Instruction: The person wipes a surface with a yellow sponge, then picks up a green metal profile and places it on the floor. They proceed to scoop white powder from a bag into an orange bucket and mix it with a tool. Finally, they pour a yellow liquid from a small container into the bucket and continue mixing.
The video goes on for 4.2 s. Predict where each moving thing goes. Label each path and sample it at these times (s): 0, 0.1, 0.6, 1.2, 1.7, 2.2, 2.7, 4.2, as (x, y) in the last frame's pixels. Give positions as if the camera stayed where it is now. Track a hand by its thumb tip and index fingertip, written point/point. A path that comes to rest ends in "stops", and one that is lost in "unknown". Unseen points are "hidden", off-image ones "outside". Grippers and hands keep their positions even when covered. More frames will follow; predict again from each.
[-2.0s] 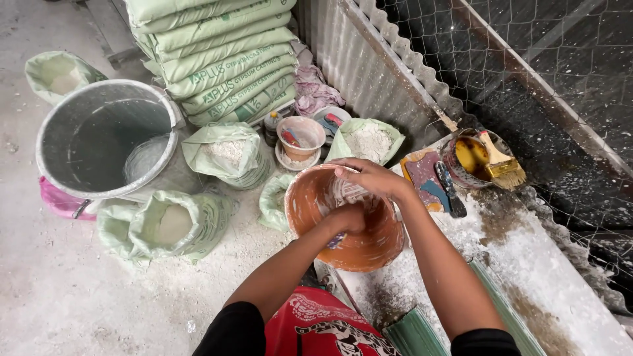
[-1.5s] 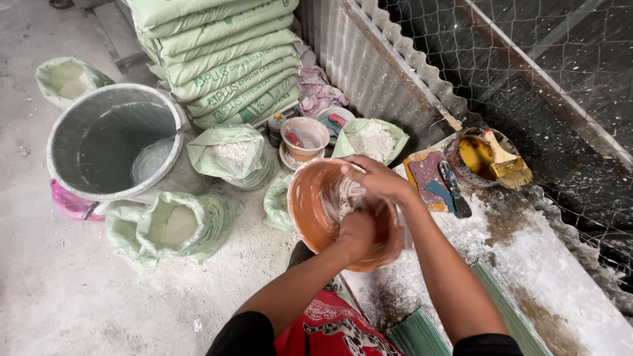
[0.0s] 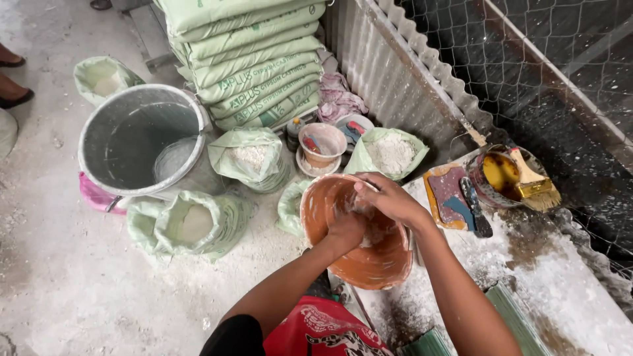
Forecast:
left hand: (359, 221)/(360, 216) (362, 233)/(365, 227) (359, 242)/(363, 237) (376, 226)/(375, 218) (352, 208)/(353, 201) (352, 217)/(351, 218) (355, 228)/(349, 234) (323, 219)/(320, 218)

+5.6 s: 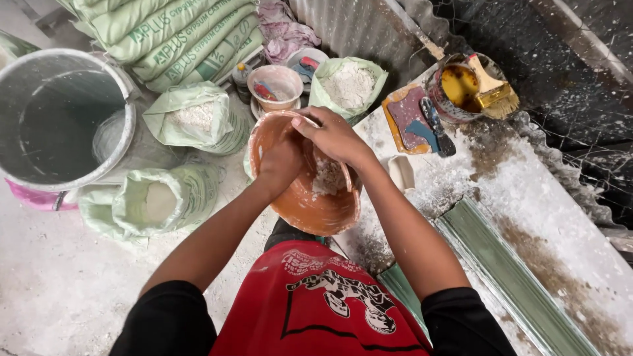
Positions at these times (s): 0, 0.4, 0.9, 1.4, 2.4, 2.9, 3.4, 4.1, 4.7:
orange bucket: (304, 173) (306, 173) (310, 177) (306, 168) (302, 161) (315, 164) (316, 170) (335, 157) (333, 155)
purple-handled scraper: hidden (336, 211) (307, 210) (315, 193) (296, 207) (278, 221) (315, 198) (341, 191) (340, 177)
left hand: (301, 155)/(298, 150) (343, 180)/(345, 180) (334, 181)/(343, 164) (334, 173)/(337, 167) (321, 184)/(300, 200) (308, 181)/(316, 170) (351, 165)/(353, 171) (351, 165)/(348, 174) (362, 138)/(367, 137)
right hand: (294, 121)/(298, 116) (295, 123)/(296, 117) (300, 126)/(298, 121) (288, 114)/(289, 116) (292, 104)/(297, 108) (324, 111)/(328, 109) (321, 126)/(317, 122) (378, 127)/(373, 118) (369, 117)/(361, 117)

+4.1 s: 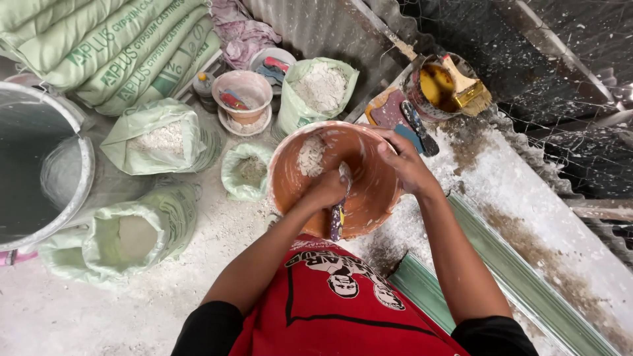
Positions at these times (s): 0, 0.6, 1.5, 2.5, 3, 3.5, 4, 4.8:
orange bucket: (335, 180) (335, 180) (331, 177) (327, 174) (320, 173) (320, 178) (312, 184) (288, 82)
purple-handled scraper: (339, 206) (335, 191) (359, 199) (340, 216) (335, 195) (329, 172) (309, 166) hidden
left hand: (346, 179)/(343, 187) (353, 149)/(356, 147) (358, 164)/(363, 165) (345, 189)/(342, 195) (332, 179)/(327, 170) (334, 196)/(334, 191) (303, 190)/(306, 189) (290, 125)/(295, 114)
right hand: (378, 148)/(368, 135) (370, 141)/(357, 138) (364, 139)/(346, 130) (360, 131)/(350, 121) (347, 128)/(336, 120) (337, 132)/(326, 126) (310, 136)/(300, 124) (313, 113)/(288, 91)

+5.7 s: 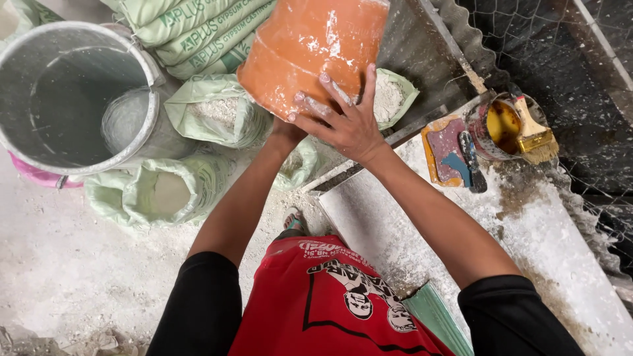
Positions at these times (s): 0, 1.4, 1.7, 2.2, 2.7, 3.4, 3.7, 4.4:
orange bucket: (315, 54) (386, 96) (415, 125) (617, 214) (601, 248) (568, 231) (574, 227) (572, 224)
purple-handled scraper: hidden (328, 174) (306, 180) (423, 169) (447, 164) stops
wooden-handled paintbrush: (533, 133) (533, 133) (533, 133) (533, 133) (533, 133) (547, 112) (542, 117) (562, 107)
left hand: (320, 110)/(322, 87) (325, 196)/(319, 194) (319, 190)/(315, 185) (409, 174)/(420, 158) (447, 155)/(457, 149) (545, 111)/(533, 109) (533, 125)/(529, 115) (550, 113)/(557, 90)
right hand: (309, 123)/(295, 117) (439, 122)/(436, 84) (465, 154)/(488, 116) (619, 274)/outside (604, 294)/outside (587, 276)/(614, 270) (595, 273)/(621, 265) (590, 269)/(569, 256)

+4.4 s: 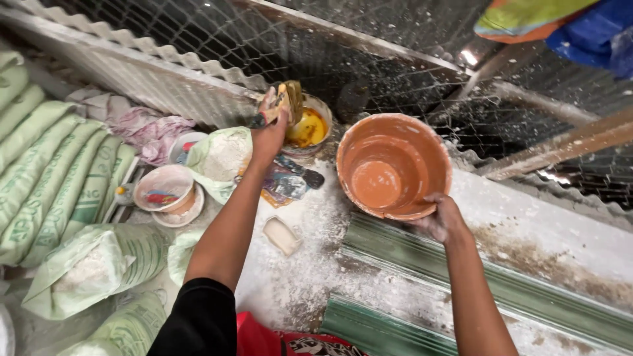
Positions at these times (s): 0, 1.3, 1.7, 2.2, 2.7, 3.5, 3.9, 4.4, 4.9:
orange bucket: (393, 167) (192, 268) (228, 257) (222, 263) (198, 275) (192, 255) (205, 251) (211, 251) (223, 241)
wooden-handled paintbrush: (281, 104) hidden (208, 282) (209, 285) (226, 284) (208, 307) (206, 307) (206, 292) (206, 278)
small beige plastic scoop: (282, 235) (282, 235) (282, 235) (316, 227) (294, 227) stops
left hand: (285, 111)/(276, 91) (216, 263)/(214, 256) (225, 279)/(216, 266) (221, 282)/(218, 268) (231, 282)/(227, 276) (218, 301)/(216, 286) (220, 304)/(218, 286) (226, 247)/(226, 237) (207, 273)/(206, 267)
right hand: (425, 195)/(414, 192) (240, 313)/(240, 267) (265, 312)/(276, 261) (295, 239)/(321, 241) (222, 333)/(256, 269) (236, 301)/(247, 258) (235, 316)/(245, 275) (247, 305)/(268, 262) (256, 295)/(275, 264)

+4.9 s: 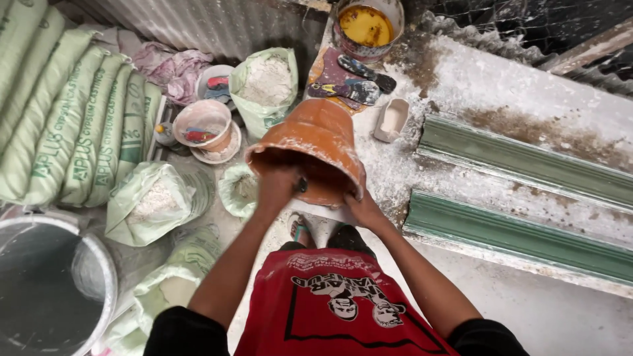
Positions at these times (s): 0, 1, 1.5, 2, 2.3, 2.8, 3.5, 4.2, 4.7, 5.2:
orange bucket: (308, 151) (311, 157) (297, 154) (311, 158) (313, 160) (307, 158) (326, 182) (314, 181) (306, 182) (305, 172)
wooden-handled paintbrush: (301, 184) (303, 173) (289, 193) (313, 174) (308, 173) (281, 184) (307, 169) (314, 176) (318, 180) (289, 153)
left hand: (299, 181)/(297, 175) (299, 181)/(295, 176) (288, 179)/(284, 173) (316, 171)/(310, 170) (320, 188)/(314, 189) (285, 174)/(282, 165) (311, 163)/(319, 139) (316, 169)/(314, 166) (313, 173)/(312, 171) (288, 160)/(283, 146)
right hand: (346, 197)/(360, 168) (352, 201)/(366, 165) (334, 202)/(354, 170) (351, 203)/(362, 154) (352, 207)/(367, 166) (342, 207)/(355, 179) (356, 165)/(354, 135) (328, 151)/(319, 136) (306, 149)/(297, 131) (318, 134)/(314, 121)

